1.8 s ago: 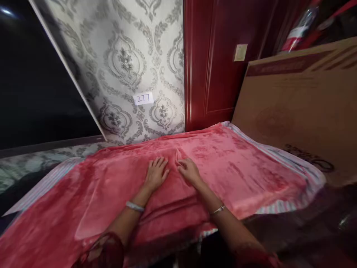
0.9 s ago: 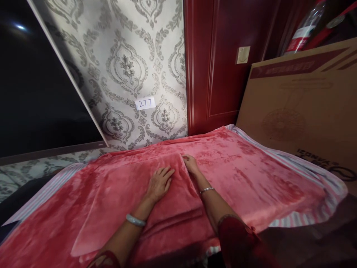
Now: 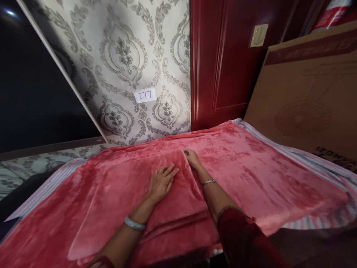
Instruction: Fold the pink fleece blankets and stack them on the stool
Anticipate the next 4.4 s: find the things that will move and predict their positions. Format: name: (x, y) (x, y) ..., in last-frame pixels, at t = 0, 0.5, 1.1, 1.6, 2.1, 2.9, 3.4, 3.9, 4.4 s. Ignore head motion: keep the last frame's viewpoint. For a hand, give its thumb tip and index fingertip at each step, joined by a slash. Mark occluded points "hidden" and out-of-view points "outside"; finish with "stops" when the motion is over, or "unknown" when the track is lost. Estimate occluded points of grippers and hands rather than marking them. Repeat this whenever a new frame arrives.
left hand: (171, 178)/(179, 169) (171, 178)/(179, 169) (172, 179)/(181, 170) (172, 179)/(181, 171) (172, 180)/(184, 172) (181, 186)/(185, 172) (177, 214)/(185, 201) (176, 216)/(187, 205) (173, 219)/(186, 207)
right hand: (182, 154)/(181, 154) (182, 155)/(181, 153) (183, 150)/(183, 155) (180, 151)/(181, 155) (182, 152)/(180, 152) (207, 197)/(202, 192) (208, 201)/(202, 195) (201, 206)/(200, 203) (208, 209)/(211, 210)

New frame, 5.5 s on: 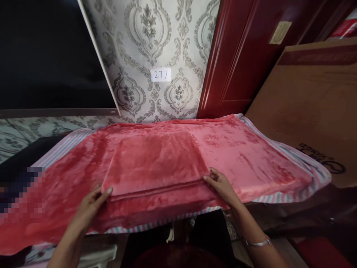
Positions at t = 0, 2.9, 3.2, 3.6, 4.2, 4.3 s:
right hand: (203, 175)/(209, 177) (200, 165)/(199, 152) (203, 151)/(199, 149) (180, 135)/(180, 129) (192, 155)/(189, 149) (195, 156)/(192, 151)

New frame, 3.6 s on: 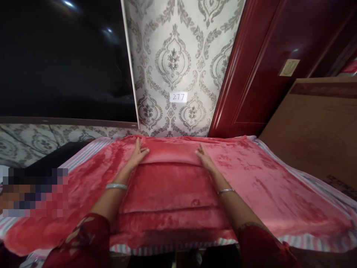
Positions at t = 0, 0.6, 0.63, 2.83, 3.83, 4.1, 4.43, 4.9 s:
left hand: (149, 149)/(146, 140) (140, 170)/(140, 163) (137, 172)/(137, 165) (142, 169)/(141, 169) (133, 199)/(125, 206) (132, 198)/(128, 205) (135, 201)/(136, 199) (139, 199)/(138, 204)
right hand: (194, 152)/(193, 145) (205, 173)/(202, 167) (209, 175)/(205, 169) (204, 171)/(206, 176) (218, 199)/(219, 195) (217, 202)/(215, 196) (214, 199)/(216, 200) (215, 199)/(217, 201)

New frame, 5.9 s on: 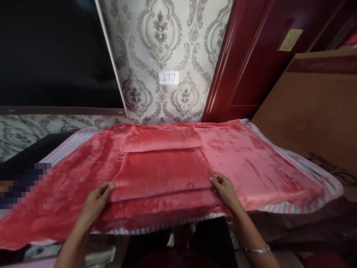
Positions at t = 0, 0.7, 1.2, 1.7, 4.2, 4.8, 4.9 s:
left hand: (117, 185)/(115, 191) (129, 161)/(126, 166) (123, 161)/(124, 164) unknown
right hand: (208, 176)/(215, 184) (199, 161)/(199, 161) (201, 158)/(203, 161) (203, 175)/(203, 174) (196, 151)/(195, 150) (201, 164)/(203, 157) (203, 168)/(205, 160)

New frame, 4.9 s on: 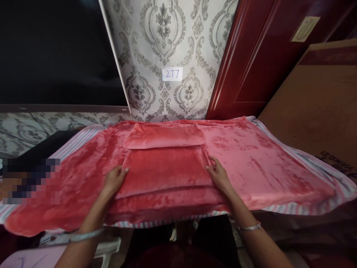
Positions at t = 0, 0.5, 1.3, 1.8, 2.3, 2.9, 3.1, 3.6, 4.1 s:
left hand: (128, 168)/(126, 174) (130, 152)/(129, 147) (167, 134)/(162, 130) (163, 131)/(161, 130) (165, 135)/(162, 129) (159, 177)/(165, 171) (149, 183)/(155, 171) (119, 184)/(125, 168) (122, 177)/(120, 171)
right hand: (206, 165)/(208, 157) (210, 168)/(209, 163) (210, 166)/(206, 162) (209, 166)/(206, 163) (209, 166)/(205, 163) (210, 168)/(207, 164) (212, 171)/(209, 166) (215, 174)/(215, 168) (213, 169)/(214, 175)

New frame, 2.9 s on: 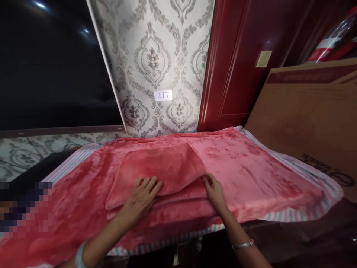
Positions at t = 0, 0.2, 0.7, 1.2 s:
left hand: (155, 192)/(160, 185) (145, 199)/(150, 186) (115, 204)/(121, 186) (118, 195)/(116, 189)
right hand: (204, 179)/(202, 176) (207, 182)/(204, 177) (208, 184)/(208, 179) (205, 179)/(208, 186)

